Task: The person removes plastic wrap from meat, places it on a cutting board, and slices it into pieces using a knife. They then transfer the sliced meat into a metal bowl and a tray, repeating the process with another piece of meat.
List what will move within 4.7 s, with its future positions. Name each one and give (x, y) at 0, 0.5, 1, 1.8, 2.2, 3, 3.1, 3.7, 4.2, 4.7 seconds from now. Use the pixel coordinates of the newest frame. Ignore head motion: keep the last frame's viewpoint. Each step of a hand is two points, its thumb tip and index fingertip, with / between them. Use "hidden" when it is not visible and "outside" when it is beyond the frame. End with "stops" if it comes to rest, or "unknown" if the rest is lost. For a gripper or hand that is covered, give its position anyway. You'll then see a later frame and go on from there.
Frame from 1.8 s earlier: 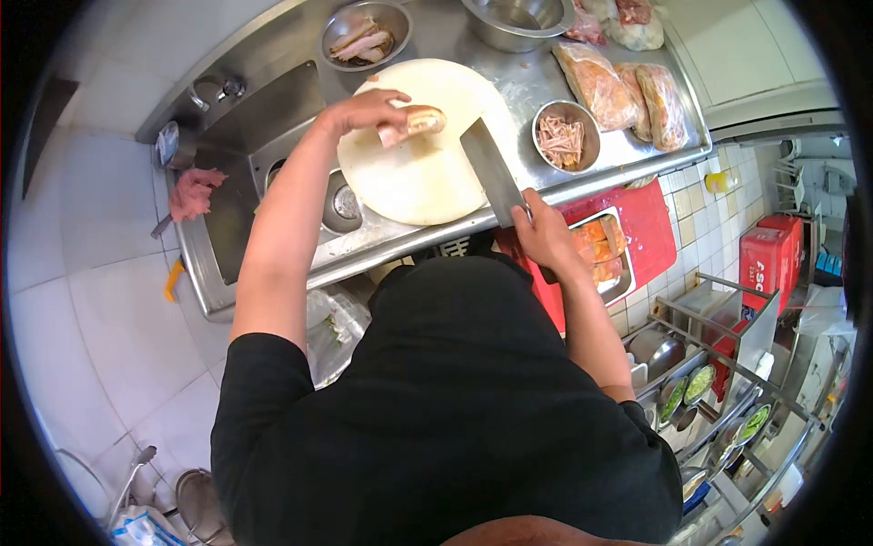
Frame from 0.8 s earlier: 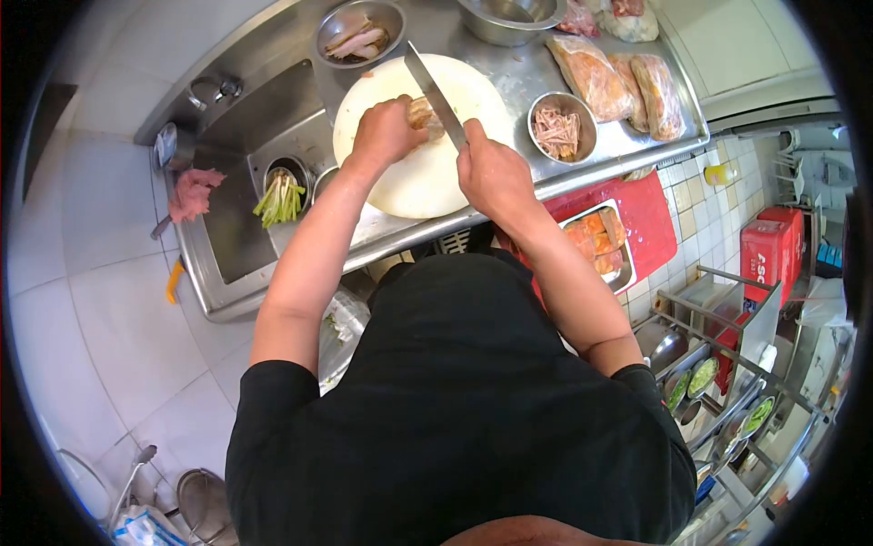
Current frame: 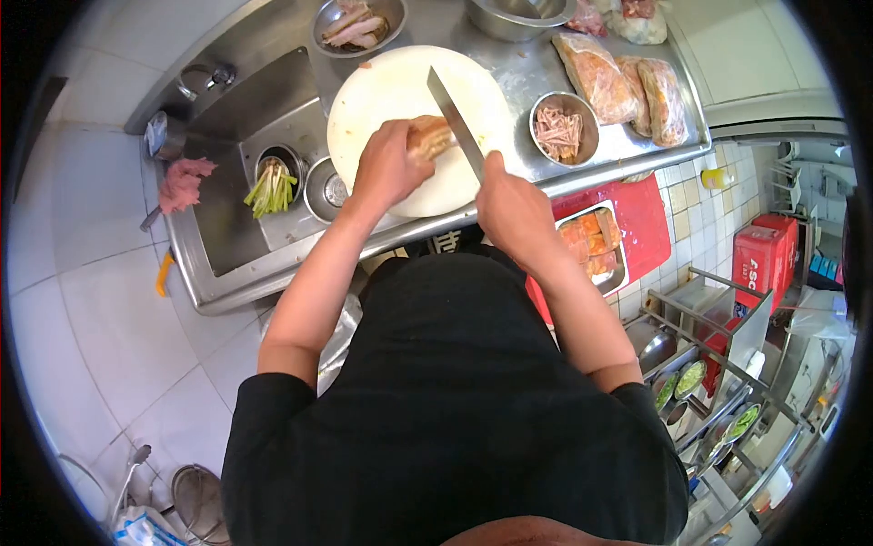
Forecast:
cleaver with wooden handle: (458, 128) (458, 153) (442, 146) (440, 146) (441, 143) (440, 146) (438, 141) (439, 139) (439, 135) (462, 167)
block of pork belly: (427, 138) (423, 156) (431, 160) (420, 159) (430, 159) (433, 156) (433, 156) (436, 156) (436, 155) (392, 140)
left hand: (425, 158)/(415, 130) (415, 185)/(403, 128) (432, 189)/(425, 131) (407, 189)/(392, 132) (431, 185)/(430, 126) (432, 182)/(427, 120) (432, 183)/(428, 121) (435, 184)/(427, 121) (436, 182)/(433, 122) (394, 154)/(369, 105)
right hand: (495, 184)/(496, 173) (487, 203)/(493, 196) (470, 198)/(473, 178) (471, 200)/(474, 188) (470, 195)/(474, 186) (471, 205)/(473, 194) (471, 196)/(473, 185) (471, 185)/(472, 177) (466, 178)/(466, 168) (497, 213)/(501, 204)

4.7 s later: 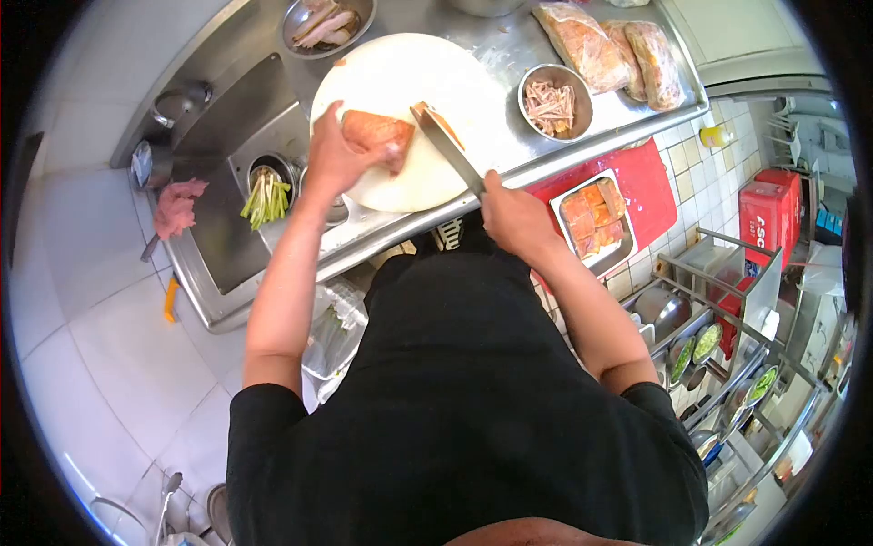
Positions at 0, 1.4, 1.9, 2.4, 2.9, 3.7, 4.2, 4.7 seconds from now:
cleaver with wooden handle: (453, 156) (438, 153) (408, 153) (407, 153) (399, 139) (520, 161) (515, 197) (519, 216)
block of pork belly: (377, 136) (401, 155) (404, 159) (404, 163) (401, 163) (328, 189) (400, 154) (391, 138)
square piece of pork belly: hidden hidden hidden hidden (432, 139) (432, 139) (432, 139) (407, 131)
left hand: (381, 152)/(347, 104) (397, 178)/(368, 133) (402, 177)/(396, 140) (402, 182)/(398, 144) (404, 185)/(397, 143) (293, 200)/(340, 146) (430, 179)/(408, 116) (421, 160)/(384, 110)
right hand: (494, 199)/(498, 189) (474, 199)/(480, 185) (443, 192)/(447, 177) (450, 197)/(453, 173) (434, 184)/(434, 166) (533, 199)/(532, 183) (529, 235)/(536, 221) (533, 259)/(538, 234)

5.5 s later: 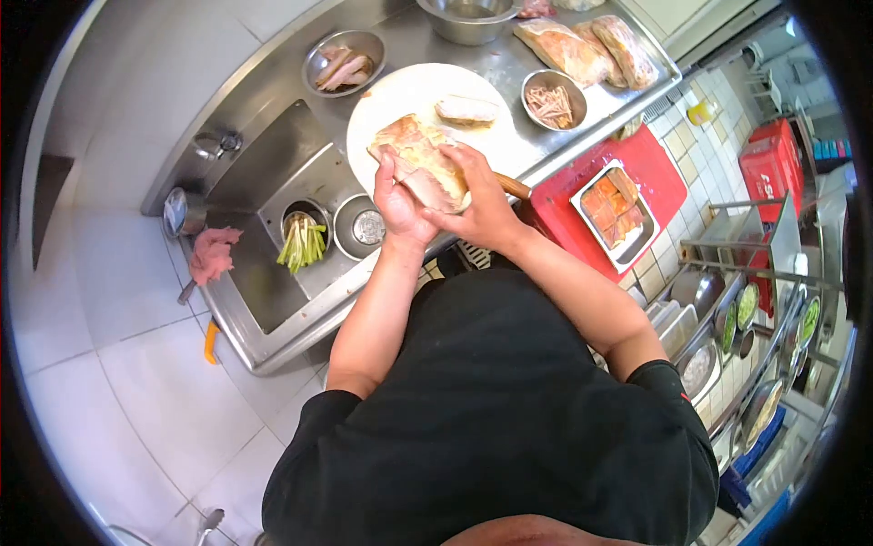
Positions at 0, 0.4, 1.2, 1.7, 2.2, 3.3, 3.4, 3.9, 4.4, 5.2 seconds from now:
cleaver with wooden handle: (494, 175) (494, 175) (494, 175) (494, 175) (494, 175) (468, 149) (471, 159) (534, 188) (526, 140) (510, 123)
block of pork belly: (405, 150) (485, 164) (615, 243) (604, 256) (628, 248) stops
narrow slice of pork belly: (467, 111) (467, 111) (467, 111) (467, 111) (467, 111) (479, 113) (472, 101) (421, 104) (392, 73) (455, 124)
square piece of pork belly: (436, 180) (569, 201) (622, 259) (619, 250) hidden hidden hidden hidden hidden hidden
left hand: (377, 151)/(407, 121) (463, 174)/(498, 133) (638, 231)/(626, 238) (624, 241)/(615, 247) (637, 234)/(614, 237) (464, 119)/(471, 97) (462, 115)/(464, 99) (420, 100)/(429, 96) (396, 77)/(392, 68) (455, 139)/(425, 104)
right hand: (431, 206)/(443, 141) (613, 192)/(580, 170) (654, 248)/(643, 253) (635, 245)/(638, 247) (632, 256)/(640, 252) (494, 185)/(485, 168) (501, 199)/(494, 180) (558, 245)/(556, 230) (555, 193)/(550, 181) (533, 164)/(528, 154)

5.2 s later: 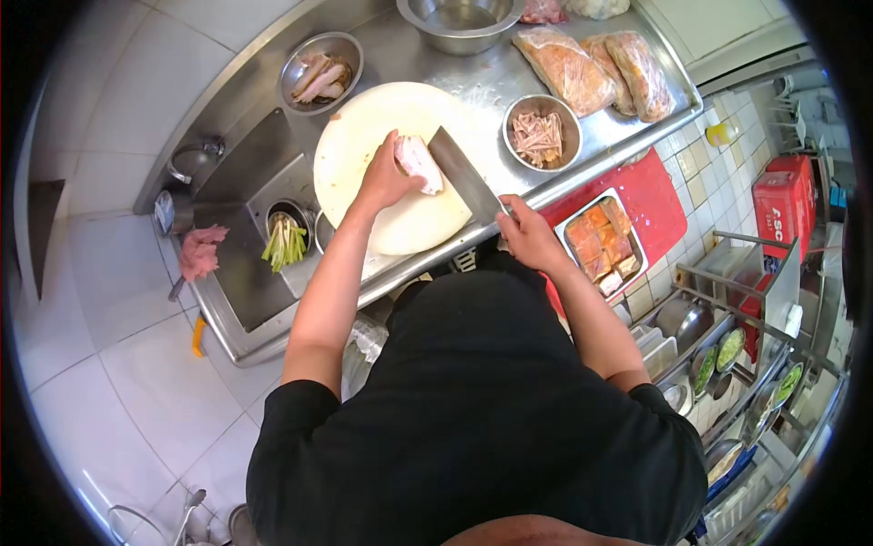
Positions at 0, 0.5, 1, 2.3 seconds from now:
cleaver with wooden handle: (469, 180) (476, 186) (428, 133) (445, 137)
narrow slice of pork belly: (419, 164) (425, 162) (333, 80) (365, 42)
left hand: (421, 175)/(394, 131) (425, 166)/(410, 142) (338, 84)/(327, 73) (487, 68)/(480, 62)
right hand: (501, 213)/(499, 198) (502, 218)/(502, 205) (466, 188)/(449, 169) (636, 97)/(653, 102)

